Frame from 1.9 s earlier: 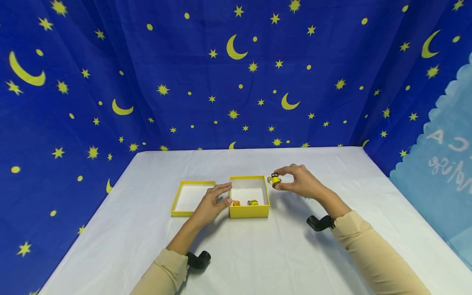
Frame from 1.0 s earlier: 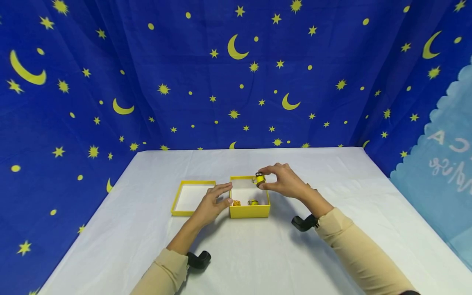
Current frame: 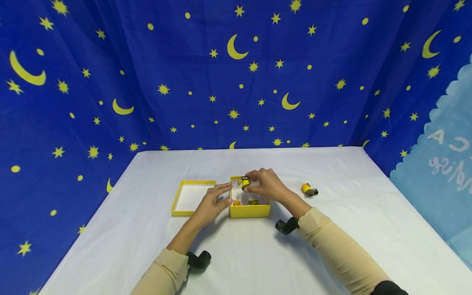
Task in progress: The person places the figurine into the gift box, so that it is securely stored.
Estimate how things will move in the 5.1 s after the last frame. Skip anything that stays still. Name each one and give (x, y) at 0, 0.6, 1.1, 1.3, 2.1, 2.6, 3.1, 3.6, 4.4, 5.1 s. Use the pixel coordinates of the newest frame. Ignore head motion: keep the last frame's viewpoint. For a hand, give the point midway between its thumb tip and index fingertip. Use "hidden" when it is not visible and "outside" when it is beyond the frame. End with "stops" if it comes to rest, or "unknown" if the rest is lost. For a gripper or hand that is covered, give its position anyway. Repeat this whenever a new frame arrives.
yellow and black bee figurine: (245, 183) (241, 186) (240, 188) (238, 189) (238, 192) stops
right hand: (242, 183) (239, 187) (237, 188) (235, 189) (237, 197) (237, 195) (239, 187) (246, 179) (276, 175) (299, 178)

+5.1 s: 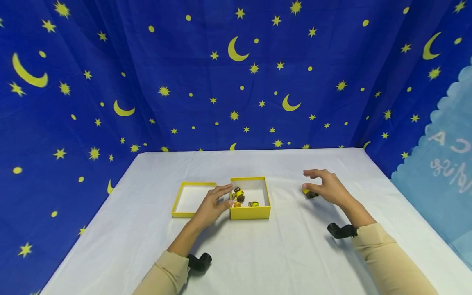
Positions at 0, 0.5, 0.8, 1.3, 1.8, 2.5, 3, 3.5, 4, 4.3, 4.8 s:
yellow and brown bee figurine: (308, 193) (308, 193) (308, 193) (307, 191) (305, 190) (302, 187) (296, 183) (284, 180) (272, 179) (266, 180) (258, 181)
right hand: (300, 179) (308, 184) (309, 186) (307, 188) (304, 188) (300, 185) (293, 181) (281, 179) (270, 178) (264, 178) (256, 180)

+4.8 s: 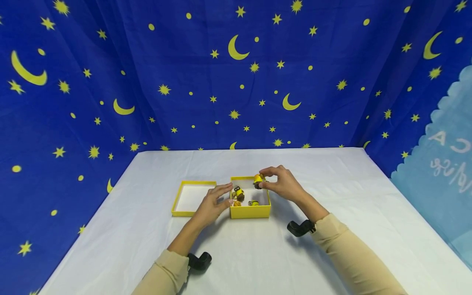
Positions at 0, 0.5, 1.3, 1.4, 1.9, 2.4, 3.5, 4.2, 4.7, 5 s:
yellow and brown bee figurine: (258, 180) (254, 186) (251, 190) stops
right hand: (256, 179) (251, 184) (248, 189) (248, 189) (248, 192) (248, 191) (250, 185) (229, 199) (207, 204) (201, 206)

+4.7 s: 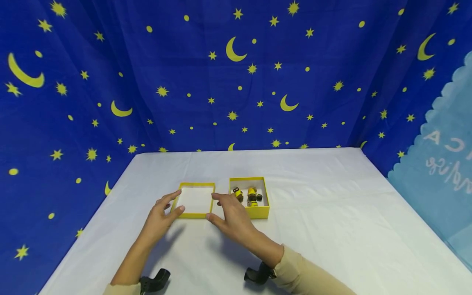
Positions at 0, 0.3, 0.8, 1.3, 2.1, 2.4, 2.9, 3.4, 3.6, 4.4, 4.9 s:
yellow gift box lid: (194, 200) (194, 200) (194, 200) (194, 200) (194, 200) (194, 200) (193, 200) (191, 199) (189, 199) (191, 186) (204, 180)
left hand: (180, 199) (173, 199) (168, 199) (170, 202) (173, 204) (174, 205) unknown
right hand: (206, 206) (200, 208) (200, 208) (202, 207) (203, 206) (203, 205) (203, 205) (202, 205) (200, 204) (204, 193) (219, 189)

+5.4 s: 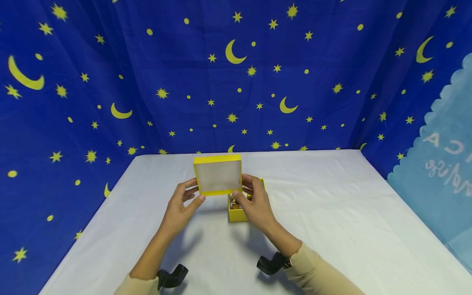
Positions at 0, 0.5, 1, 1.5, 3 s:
yellow gift box lid: (218, 175) (234, 176) (244, 182) (247, 187) (248, 195)
left hand: (198, 188) (212, 185) (221, 186) (226, 194) unknown
right hand: (235, 184) (249, 179) (259, 182) (263, 190) (262, 199)

